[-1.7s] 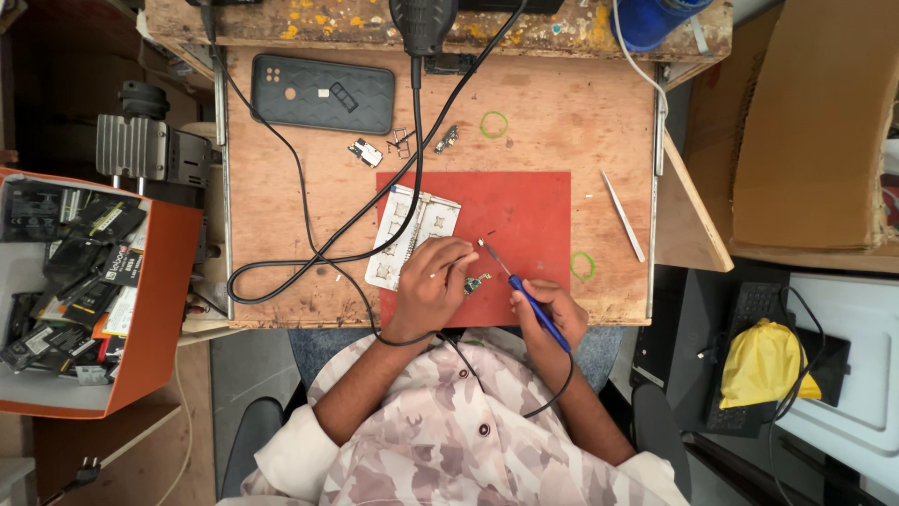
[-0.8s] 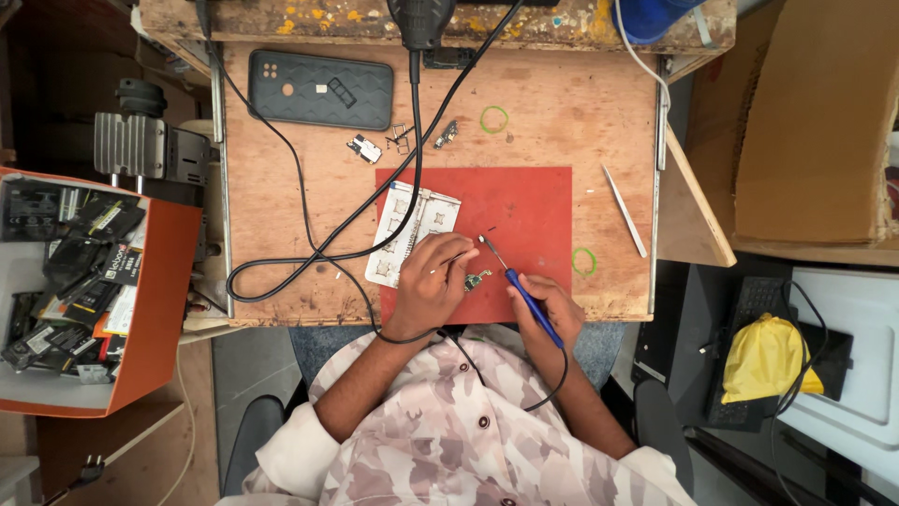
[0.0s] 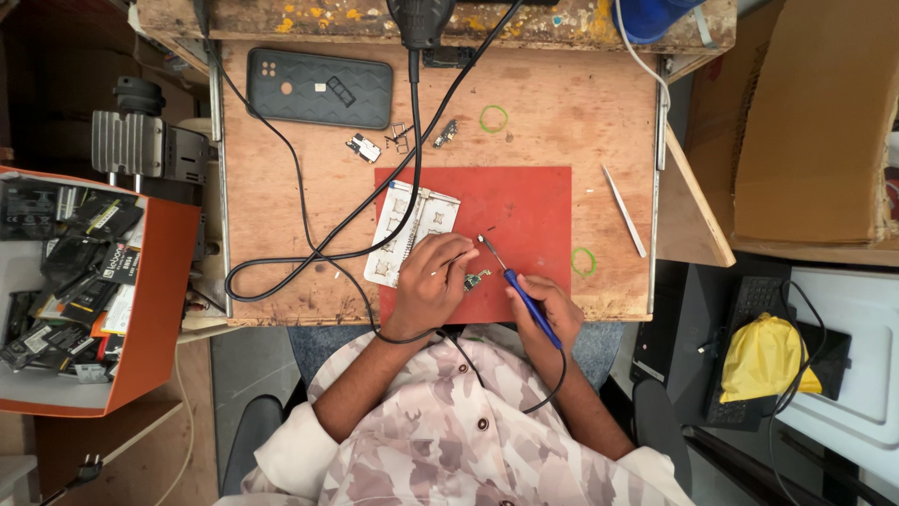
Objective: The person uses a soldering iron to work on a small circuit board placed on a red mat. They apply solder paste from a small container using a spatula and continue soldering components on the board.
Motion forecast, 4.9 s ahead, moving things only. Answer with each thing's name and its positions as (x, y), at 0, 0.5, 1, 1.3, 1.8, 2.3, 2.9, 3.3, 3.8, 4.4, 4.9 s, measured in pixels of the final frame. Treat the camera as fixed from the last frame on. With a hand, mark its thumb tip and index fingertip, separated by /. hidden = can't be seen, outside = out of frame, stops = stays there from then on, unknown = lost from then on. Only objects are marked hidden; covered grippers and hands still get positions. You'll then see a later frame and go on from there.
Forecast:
blue-handled soldering iron: (521, 291) (526, 288) (525, 290) (521, 292) (523, 292) (525, 291) (525, 294) (524, 292) (525, 292) (546, 290) (549, 288)
tiny silver connector: (480, 239) (481, 237) (480, 238) (479, 238) (479, 238) (481, 238) (481, 238) (480, 237) (481, 238) (439, 195) (458, 201)
left hand: (471, 249)/(467, 245) (469, 252)/(467, 245) (469, 251)/(467, 245) (469, 251)/(467, 246) (468, 252)/(466, 245) (470, 251)/(468, 245) (470, 252)/(468, 245) (469, 251)/(468, 246) (469, 252)/(468, 245) (370, 193)/(380, 186) (385, 194)/(393, 187)
right hand: (510, 288)/(520, 283) (514, 288)/(523, 281) (514, 286)/(524, 283) (512, 288)/(522, 285) (514, 288)/(522, 285) (515, 288)/(522, 284) (514, 290)/(524, 287) (516, 289)/(524, 286) (516, 289)/(523, 285) (538, 282)/(544, 273) (541, 284)/(545, 277)

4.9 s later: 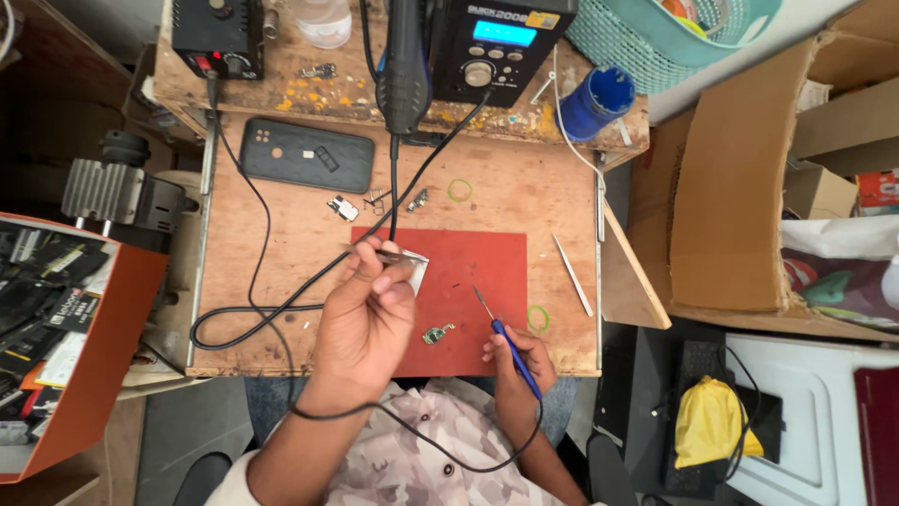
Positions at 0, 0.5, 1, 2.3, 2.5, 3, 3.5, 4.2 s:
blue-handled soldering iron: (507, 342) (487, 348) (472, 348) stops
dark metal tweezers: (388, 254) (408, 303) hidden hidden hidden hidden hidden hidden
tiny silver connector: (426, 260) (431, 291) stops
left hand: (363, 253)/(370, 247) (416, 305)/(419, 301) stops
right hand: (500, 338)/(504, 331) (478, 346)/(484, 341) (464, 348)/(473, 343) (462, 344)/(471, 337) (462, 345)/(469, 337) (462, 345)/(468, 338) (467, 346)/(474, 341) (462, 343)/(469, 333)

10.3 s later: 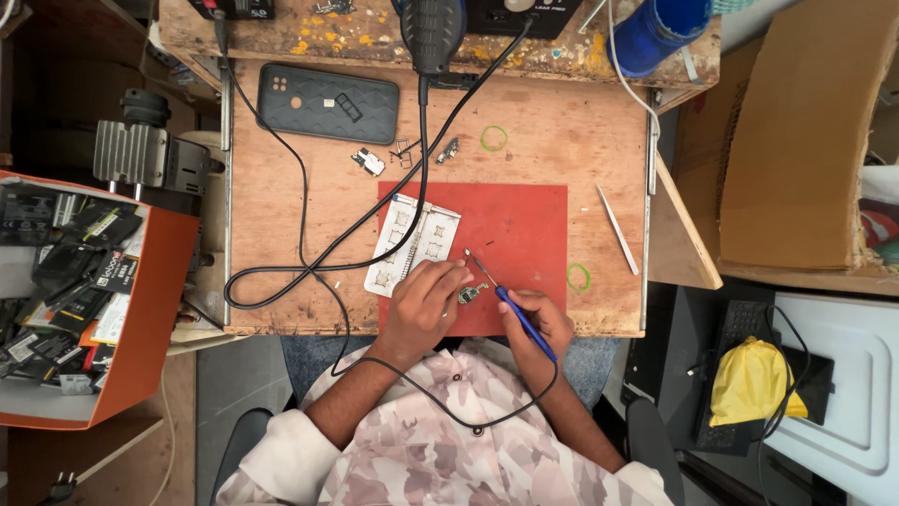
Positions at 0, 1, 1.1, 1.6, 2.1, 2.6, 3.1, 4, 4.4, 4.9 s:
blue-handled soldering iron: (511, 305) (513, 306) (513, 307) (512, 306) (513, 305) (512, 304) (525, 302) (576, 278) (560, 284) (518, 300)
left hand: (465, 280)/(463, 268) (464, 280)/(464, 268) (463, 280)/(463, 268) (463, 280)/(463, 268) (462, 281)/(466, 270) (461, 281)/(465, 269) (460, 280)/(464, 268) (459, 280)/(460, 269) (446, 261)/(445, 254) (451, 263)/(451, 260)
right hand: (504, 303)/(511, 299) (504, 304)/(511, 300) (504, 305)/(512, 301) (504, 304)/(511, 300) (504, 303)/(511, 298) (504, 303)/(511, 298) (514, 300)/(520, 291) (578, 263)/(572, 286) (553, 282)/(558, 272) (510, 297)/(512, 290)

